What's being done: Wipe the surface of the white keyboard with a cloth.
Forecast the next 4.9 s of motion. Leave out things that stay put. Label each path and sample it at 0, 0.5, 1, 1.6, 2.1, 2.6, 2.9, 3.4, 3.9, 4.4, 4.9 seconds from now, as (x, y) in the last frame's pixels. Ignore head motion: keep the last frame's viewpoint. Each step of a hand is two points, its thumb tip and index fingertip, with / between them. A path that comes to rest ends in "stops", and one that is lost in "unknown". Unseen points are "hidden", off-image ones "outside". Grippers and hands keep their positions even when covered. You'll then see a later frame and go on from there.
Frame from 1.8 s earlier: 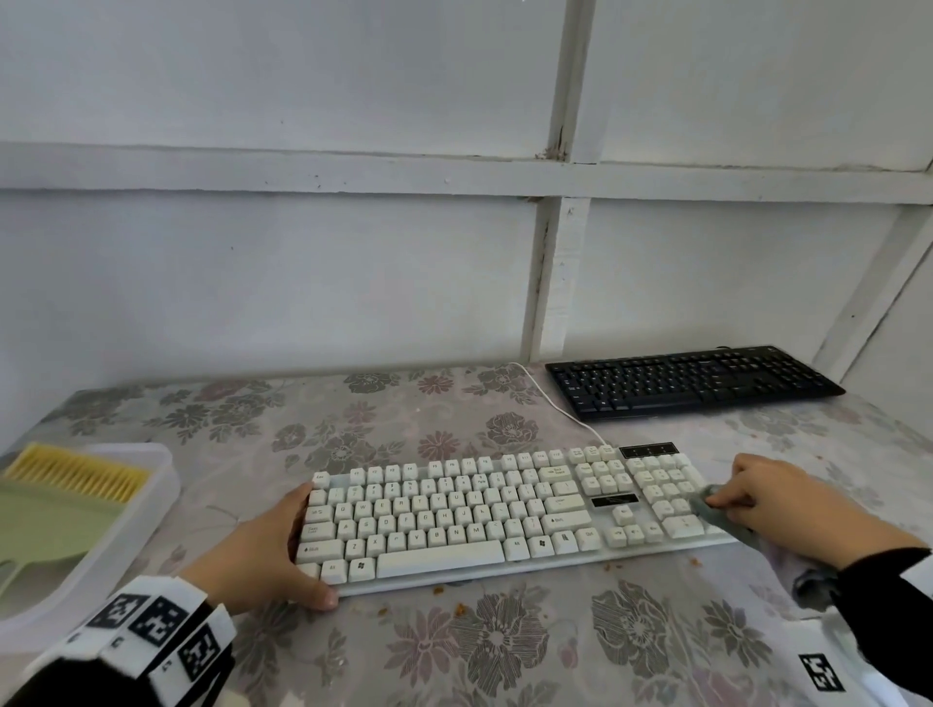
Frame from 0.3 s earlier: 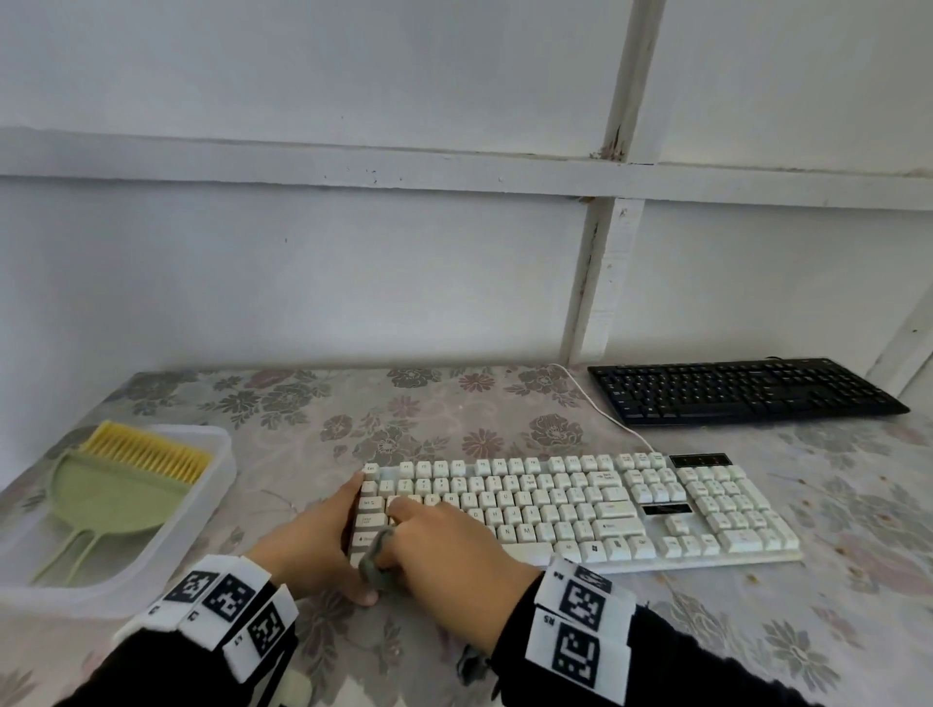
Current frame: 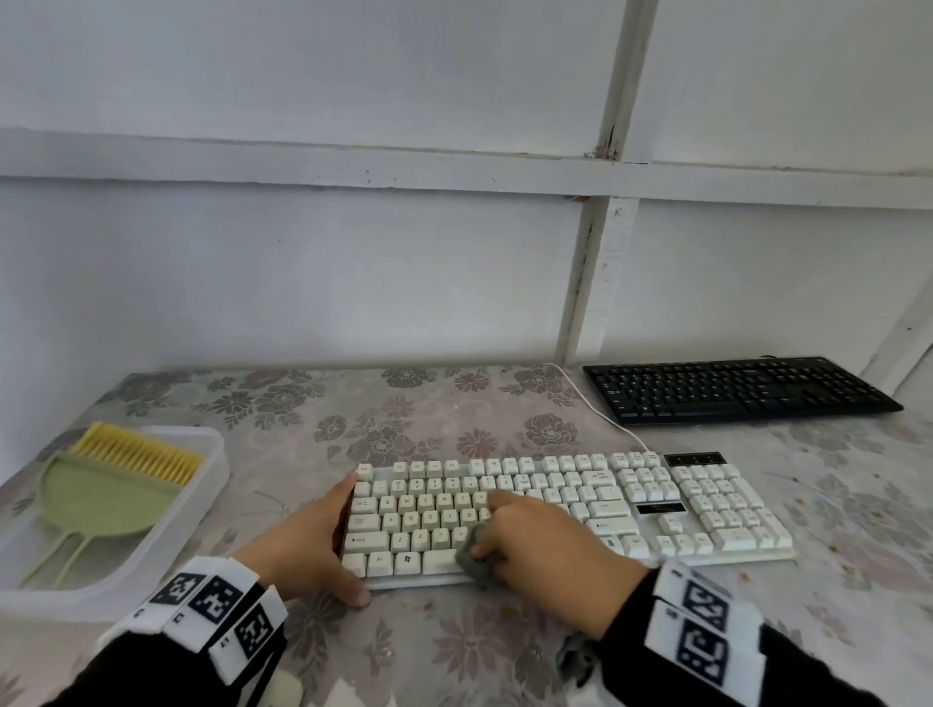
grey cloth: (478, 557) (568, 552) (364, 565) (526, 555) (572, 552) (644, 552) (551, 549) (633, 571) (669, 574) (739, 560) (695, 564)
left hand: (369, 608)/(374, 471) (380, 603)/(369, 474) (369, 600)/(365, 469) (382, 615)/(372, 474) (385, 610)/(369, 471) stops
right hand: (483, 552)/(480, 565) (531, 520)/(519, 522) (373, 546)/(365, 540) (514, 538)/(536, 559) (573, 538)/(562, 550) (609, 521)/(588, 524) (553, 551)/(544, 549) (610, 544)/(596, 550) (638, 543)/(615, 524) (725, 534)/(732, 556) (685, 548)/(688, 559)

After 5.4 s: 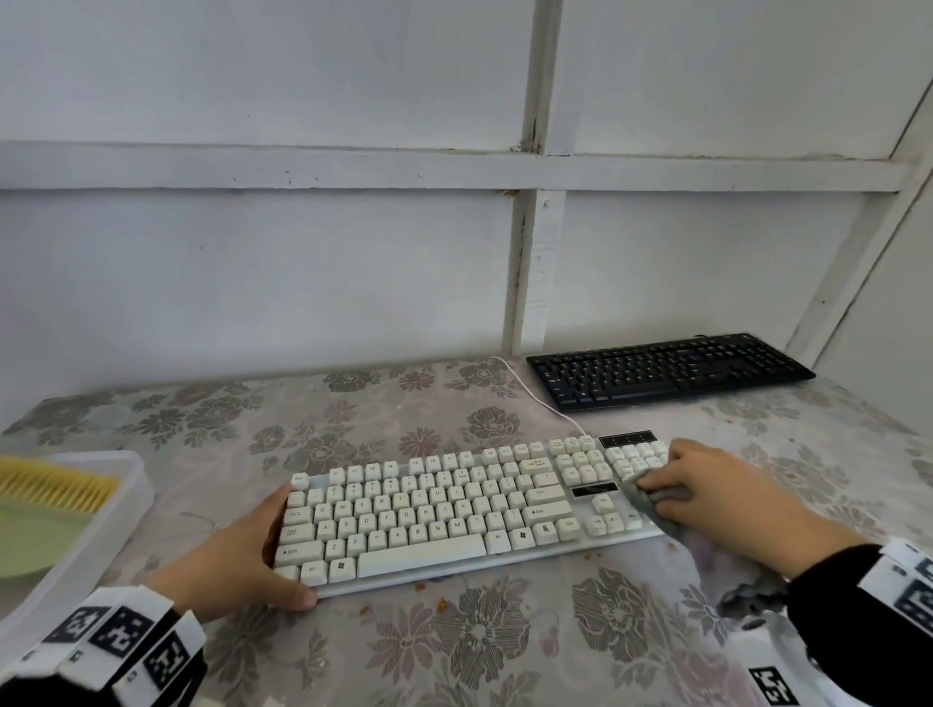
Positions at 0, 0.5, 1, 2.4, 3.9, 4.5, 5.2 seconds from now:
grey cloth: (682, 532) (734, 539) (724, 546) (733, 518) (306, 577) (425, 561) (495, 550)
left hand: (320, 617)/(315, 479) (321, 618)/(315, 483) (316, 622)/(320, 487) (331, 624)/(316, 488) (294, 603)/(325, 482) (294, 607)/(303, 470) (290, 613)/(300, 477)
right hand: (644, 492)/(635, 500) (703, 495)/(723, 521) (689, 501)/(697, 526) (674, 468)/(699, 490) (326, 644)/(331, 630) (447, 607)/(421, 588) (521, 647)/(515, 621)

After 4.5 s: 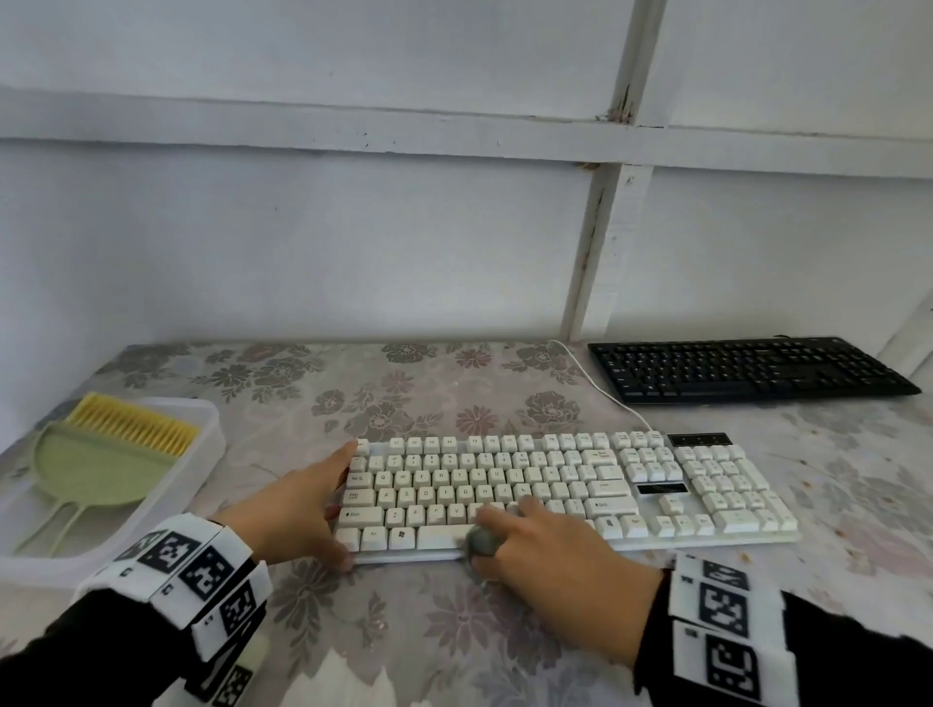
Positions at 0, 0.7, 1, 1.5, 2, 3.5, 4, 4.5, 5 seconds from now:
grey cloth: (483, 541) (554, 538) (586, 539) (700, 539) (828, 533) (355, 484) (345, 521) (364, 589) (301, 565)
left hand: (353, 568)/(364, 437) (349, 573)/(360, 443) (350, 570)/(361, 444) (350, 575)/(360, 446) (345, 576)/(358, 448) (333, 548)/(281, 423) (340, 565)/(283, 427) (323, 577)/(271, 433) (276, 559)/(307, 517)
right hand: (504, 590)/(477, 567) (576, 639)/(571, 612) (621, 646)/(602, 603) (768, 658)/(715, 608) (867, 590)/(839, 582) (317, 444)/(299, 444) (307, 478)/(325, 482) (295, 534)/(305, 523) (294, 545)/(267, 546)

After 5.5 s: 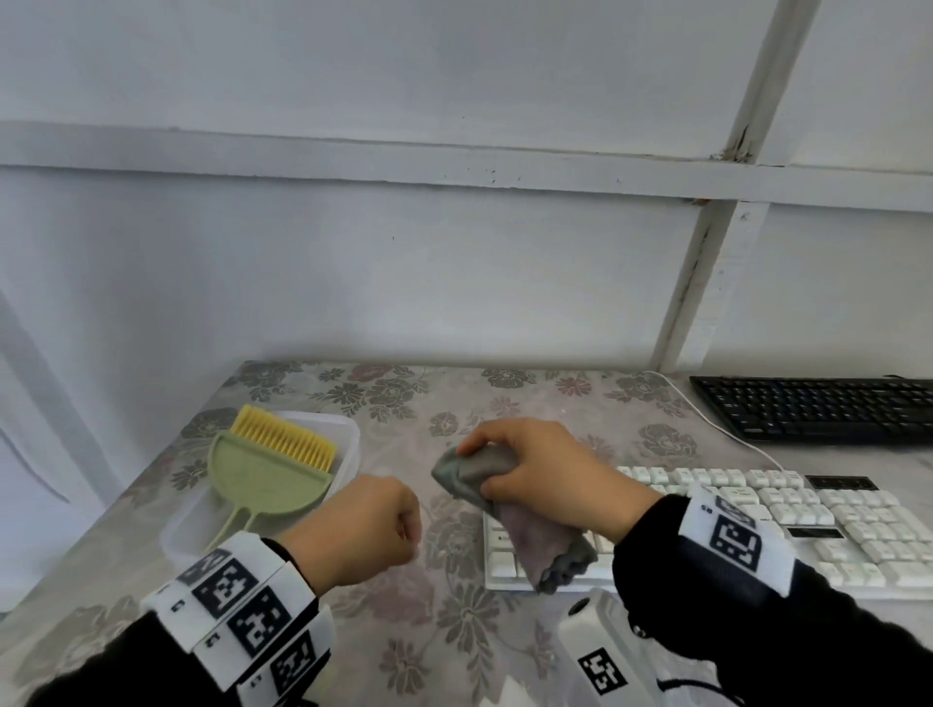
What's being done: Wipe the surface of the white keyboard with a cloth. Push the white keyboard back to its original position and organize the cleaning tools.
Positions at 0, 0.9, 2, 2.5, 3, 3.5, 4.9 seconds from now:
grey cloth: (518, 518) (355, 431) (248, 518) (269, 532) stops
green dustpan with yellow brush: (270, 471) (284, 471) (234, 418) (278, 450) (282, 472) (276, 461) (276, 461)
left hand: (413, 534)/(422, 540) (237, 473)/(262, 437) (187, 384)/(226, 354) (222, 433)/(249, 404) (237, 450)/(255, 424) (466, 444)/(462, 401) (560, 577)/(499, 471)
right hand: (480, 482)/(449, 451) (360, 415)/(350, 391) (284, 481)/(299, 474) (304, 482)/(334, 451) (298, 512)/(334, 462) (519, 487)/(532, 433) (907, 594)/(900, 555)

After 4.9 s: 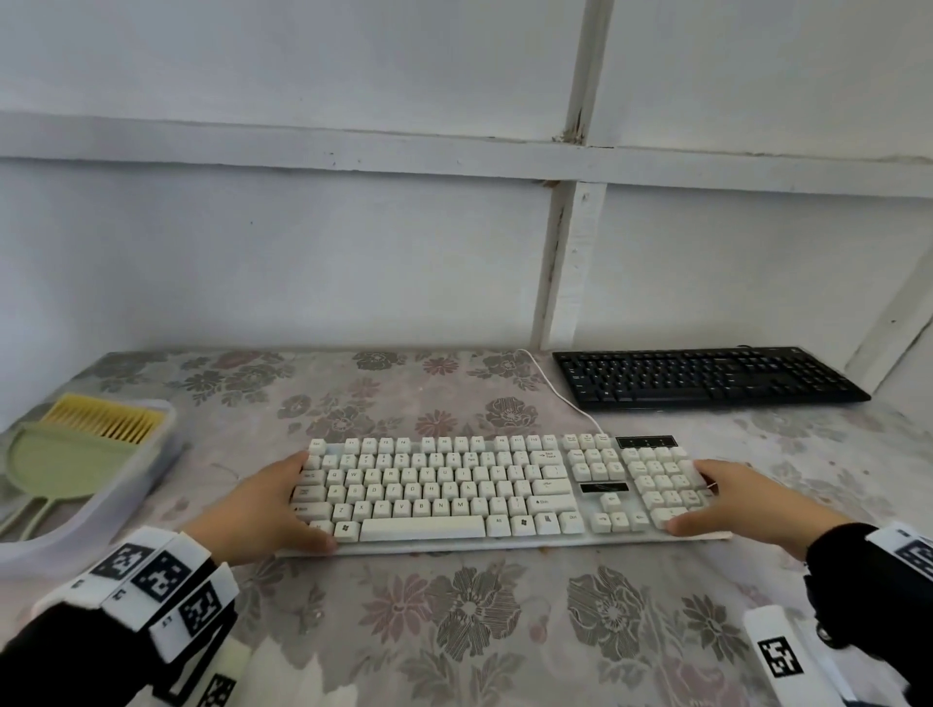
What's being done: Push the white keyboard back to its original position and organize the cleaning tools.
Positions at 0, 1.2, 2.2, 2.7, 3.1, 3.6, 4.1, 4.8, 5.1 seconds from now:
white keyboard: (503, 493) (412, 430) (412, 390) stops
grey cloth: (48, 516) (48, 516) (48, 516) (48, 516) (48, 516) (48, 516) (58, 502) (71, 483) (123, 435)
green dustpan with yellow brush: (70, 455) (70, 455) (70, 455) (70, 455) (70, 455) (70, 455) (70, 455) (88, 430) (135, 394)
translucent plastic container: (76, 499) (76, 499) (76, 499) (76, 499) (76, 499) (76, 499) (76, 499) (89, 476) (141, 431)
left hand: (345, 541)/(313, 447) (275, 459)/(255, 434) (298, 405)/(266, 383) (296, 406)/(267, 395) (302, 419)/(271, 395) (300, 495)/(287, 446) (76, 512)/(67, 432) (11, 516)/(11, 433) (86, 448)/(66, 397)
right hand: (666, 536)/(672, 503) (533, 450)/(553, 430) (520, 401)/(547, 378) (527, 405)/(553, 391) (540, 409)/(560, 382) (498, 458)/(512, 410) (203, 495)/(250, 427) (55, 498)/(136, 425) (121, 441)/(169, 401)

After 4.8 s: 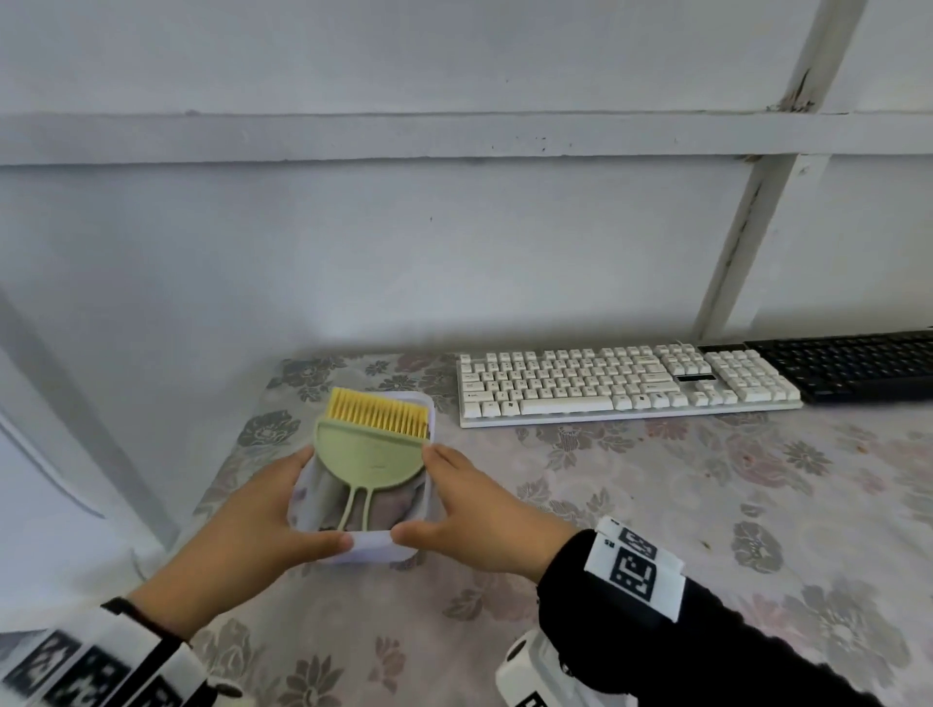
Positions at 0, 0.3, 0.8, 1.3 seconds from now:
grey cloth: (382, 506) (387, 447) (392, 398) (397, 387)
green dustpan with yellow brush: (370, 448) (381, 407) (386, 370) (388, 362)
translucent plastic container: (366, 494) (381, 444) (388, 402) (389, 393)
left hand: (373, 547)/(372, 460) (378, 467)/(370, 415) (386, 410)/(373, 367) (385, 402)/(373, 360)
right hand: (388, 524)/(414, 440) (402, 458)/(416, 413) (411, 406)/(425, 394) (427, 397)/(429, 386)

